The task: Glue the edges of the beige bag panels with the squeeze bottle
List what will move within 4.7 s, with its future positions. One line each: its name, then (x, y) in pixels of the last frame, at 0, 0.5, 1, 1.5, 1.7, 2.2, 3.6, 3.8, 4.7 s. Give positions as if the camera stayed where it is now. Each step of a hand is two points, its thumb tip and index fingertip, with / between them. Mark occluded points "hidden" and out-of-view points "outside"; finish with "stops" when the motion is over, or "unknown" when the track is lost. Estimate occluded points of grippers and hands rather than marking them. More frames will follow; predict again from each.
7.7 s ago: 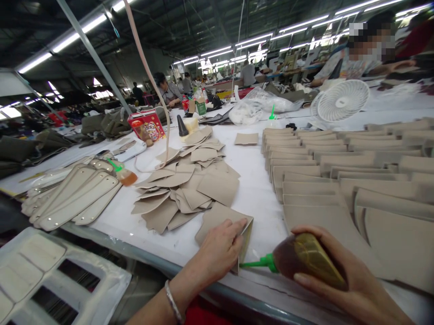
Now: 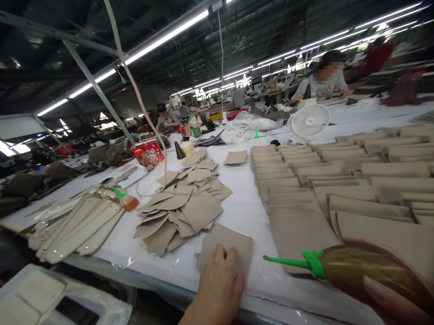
amber glue squeeze bottle with green nozzle: hidden hidden (318, 255) (285, 237) (274, 232) (276, 232) (279, 242) (282, 245) hidden
beige bag panel: (226, 253) (224, 249) (216, 241) (214, 236) (214, 235) (214, 235) (214, 236) (214, 236) (213, 239)
left hand: (238, 276)/(237, 255) (241, 275)/(240, 259) (235, 257)/(235, 245) (225, 246)/(237, 231) (227, 246)/(238, 229) (229, 244)/(238, 232) (227, 243)/(237, 230) (226, 242)/(235, 228) (224, 242)/(234, 232)

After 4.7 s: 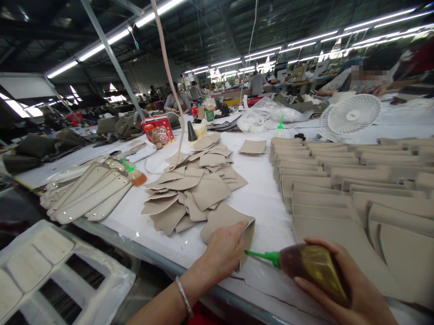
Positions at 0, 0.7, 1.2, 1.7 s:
amber glue squeeze bottle with green nozzle: hidden (311, 254) (313, 238) (314, 245)

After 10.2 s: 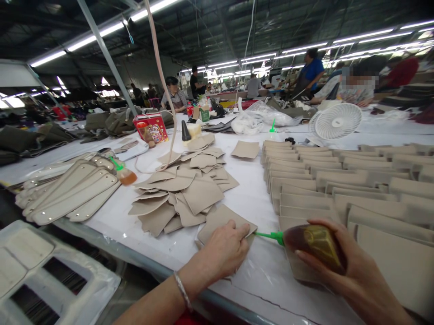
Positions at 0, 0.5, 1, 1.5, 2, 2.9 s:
amber glue squeeze bottle with green nozzle: (313, 246) (312, 256) (311, 255) (306, 272) (306, 272) (311, 261)
left hand: (243, 238)/(252, 232) (244, 237)/(254, 228) (241, 236)/(249, 225) stops
right hand: (301, 246)/(309, 224) (298, 255)/(306, 230) (298, 261)/(306, 236) (295, 270)/(300, 243) (295, 268)/(299, 241) (297, 269)/(305, 238)

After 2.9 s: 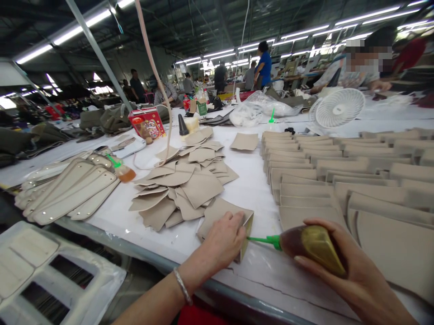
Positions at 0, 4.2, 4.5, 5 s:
amber glue squeeze bottle with green nozzle: (312, 247) hidden outside (402, 249)
beige bag panel: (225, 223) (312, 235) stops
beige bag panel: (202, 187) (203, 188) (218, 205) (242, 220)
left hand: (241, 226)/(246, 215) (206, 194)/(214, 191) (218, 192)/(228, 199) (251, 243)/(248, 229)

